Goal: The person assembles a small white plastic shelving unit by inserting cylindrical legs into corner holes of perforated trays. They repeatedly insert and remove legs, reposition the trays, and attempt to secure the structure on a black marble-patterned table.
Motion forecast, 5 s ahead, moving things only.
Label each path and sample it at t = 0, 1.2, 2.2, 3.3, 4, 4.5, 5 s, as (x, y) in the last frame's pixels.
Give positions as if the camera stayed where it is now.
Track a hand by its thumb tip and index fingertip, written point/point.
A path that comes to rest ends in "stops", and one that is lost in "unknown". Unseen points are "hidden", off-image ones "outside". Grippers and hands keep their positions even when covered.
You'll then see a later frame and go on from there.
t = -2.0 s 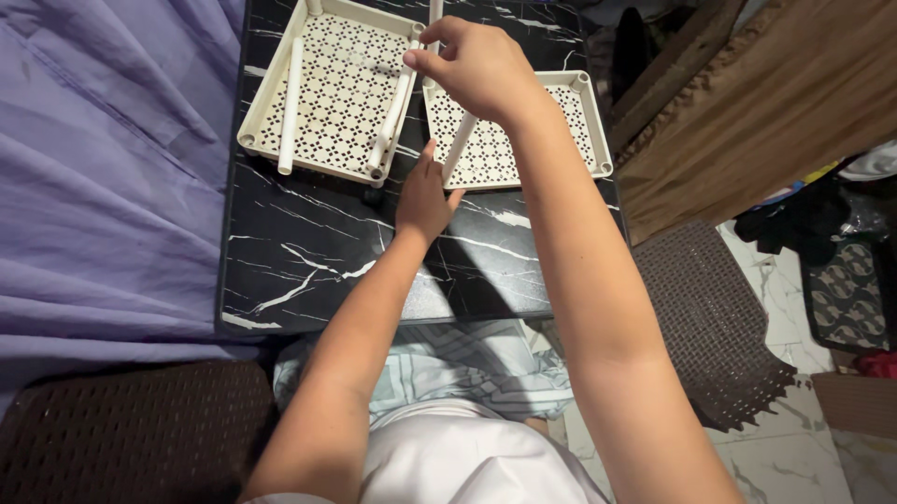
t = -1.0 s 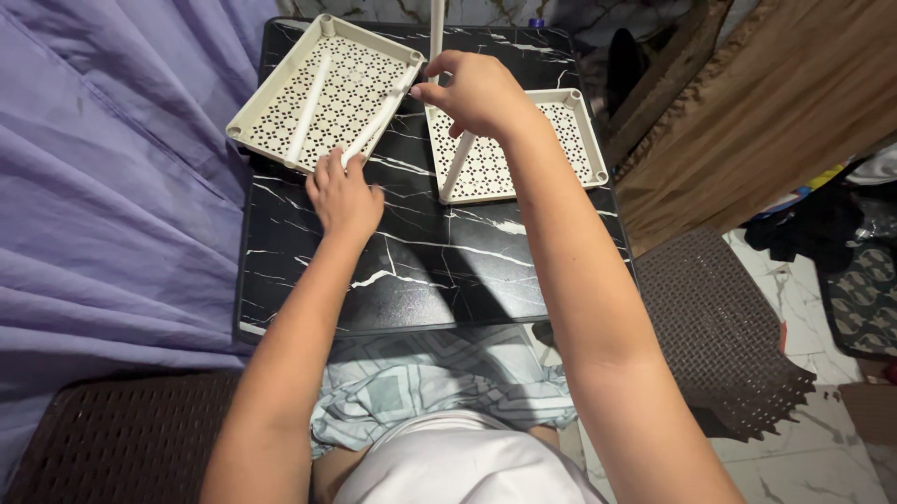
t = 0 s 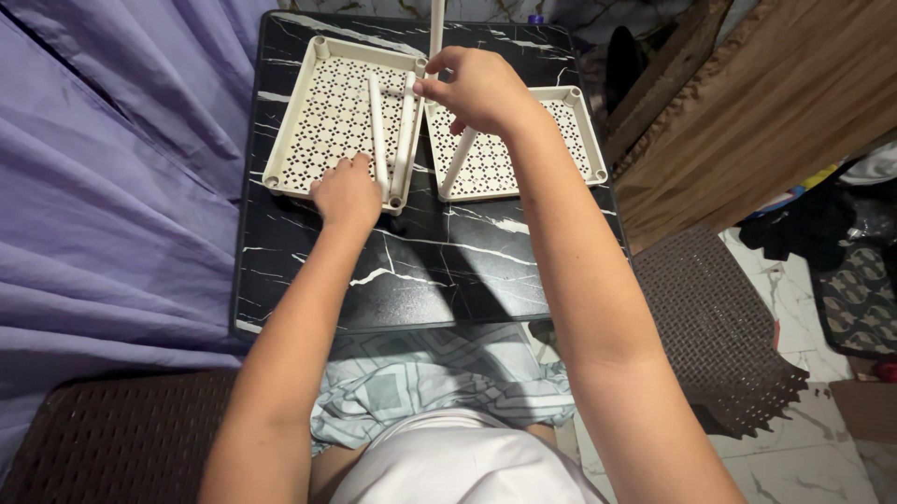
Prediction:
white perforated tray: (512, 146) (512, 146) (496, 151) (498, 143) (496, 138) (492, 134) (489, 143)
white plastic tube leg: (378, 134) (409, 64) outside (599, 36) (585, 28) (596, 26) (593, 29)
white plastic tube leg: (461, 151) (450, 150) (430, 125) (431, 119) stops
left hand: (373, 183)/(365, 164) (435, 137)/(419, 118) (437, 162)/(429, 163) stops
right hand: (413, 89)/(431, 71) (414, 77)/(431, 77) (598, 11)/(608, 6) (592, 73)/(600, 70) (581, 71)/(592, 56) (588, 71)/(596, 63) (573, 84)/(607, 61)

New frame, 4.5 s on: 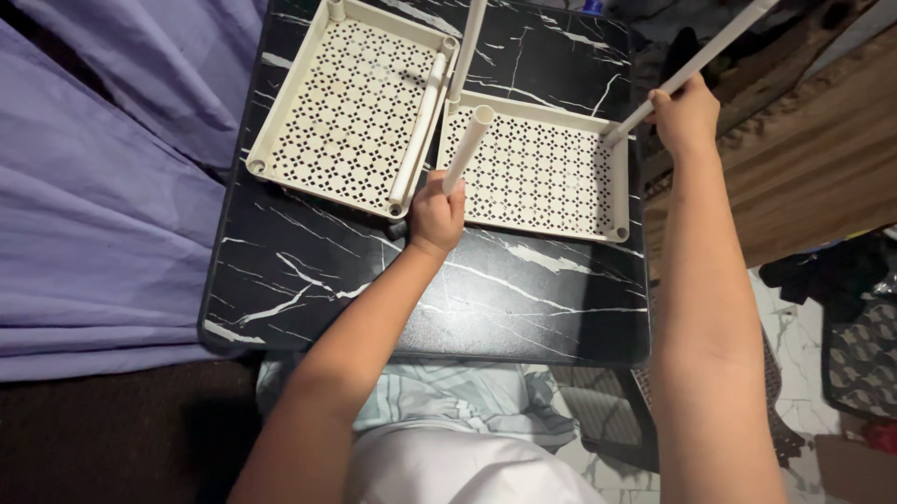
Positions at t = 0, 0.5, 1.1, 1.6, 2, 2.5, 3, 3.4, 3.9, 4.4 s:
white perforated tray with wheels: (355, 108) (355, 108) (355, 108) (347, 99) (314, 108) (296, 149) stops
white perforated tray: (534, 168) (529, 177) (537, 189) (540, 184) (502, 182) (486, 194) (488, 205) (488, 205) (493, 196) (494, 185)
white plastic tube leg: (692, 67) (691, 76) (667, 185) stops
white plastic tube leg: (419, 127) (419, 127) (419, 127) (414, 129) (379, 125) (364, 158) (334, 125) (448, 140) (694, 214) (657, 208)
white plastic tube leg: (464, 154) (468, 152) (461, 178) (401, 205) stops
left hand: (460, 182)/(455, 180) (465, 178)/(457, 175) (465, 185)/(458, 173) (411, 181)/(418, 162) (376, 187)/(391, 158) (369, 205)/(363, 177) (356, 183)/(341, 161) (418, 209)/(399, 184) (518, 260)/(532, 222) (498, 270)/(516, 238)
right hand: (654, 93)/(666, 85) (634, 107)/(681, 88) (479, 190)/(469, 193) (466, 206)/(462, 198) (428, 222)/(427, 199) (423, 233)/(417, 209) (451, 217)/(437, 198) (518, 196)/(524, 148) (678, 171)/(668, 176) (637, 186)/(632, 197)

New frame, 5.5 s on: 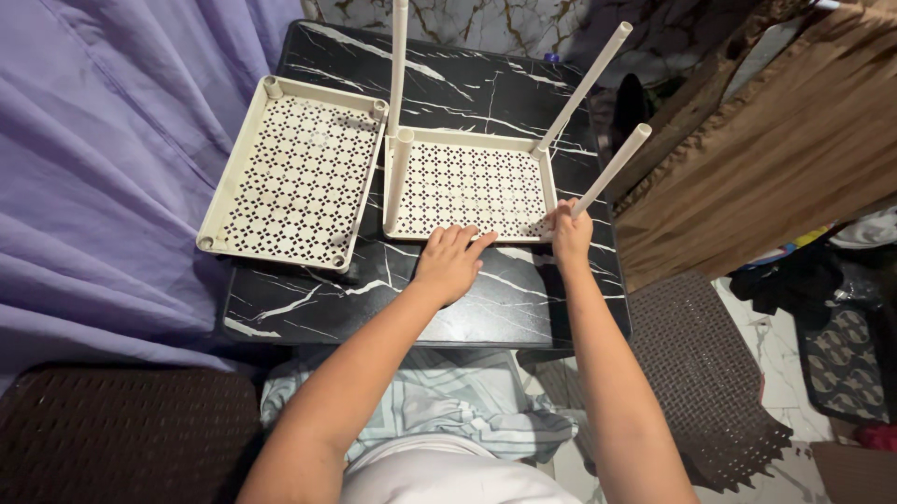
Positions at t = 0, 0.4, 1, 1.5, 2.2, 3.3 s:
left hand: (480, 264)/(492, 232) (480, 265)/(493, 233) (479, 268)/(491, 234) (481, 267)/(492, 234) (482, 270)/(494, 235) (430, 120)/(438, 107)
right hand: (562, 201)/(557, 218) (561, 213)/(556, 225) (607, 161)/(609, 163) (638, 113)/(623, 151) (637, 118)/(637, 156) (641, 118)/(630, 155)

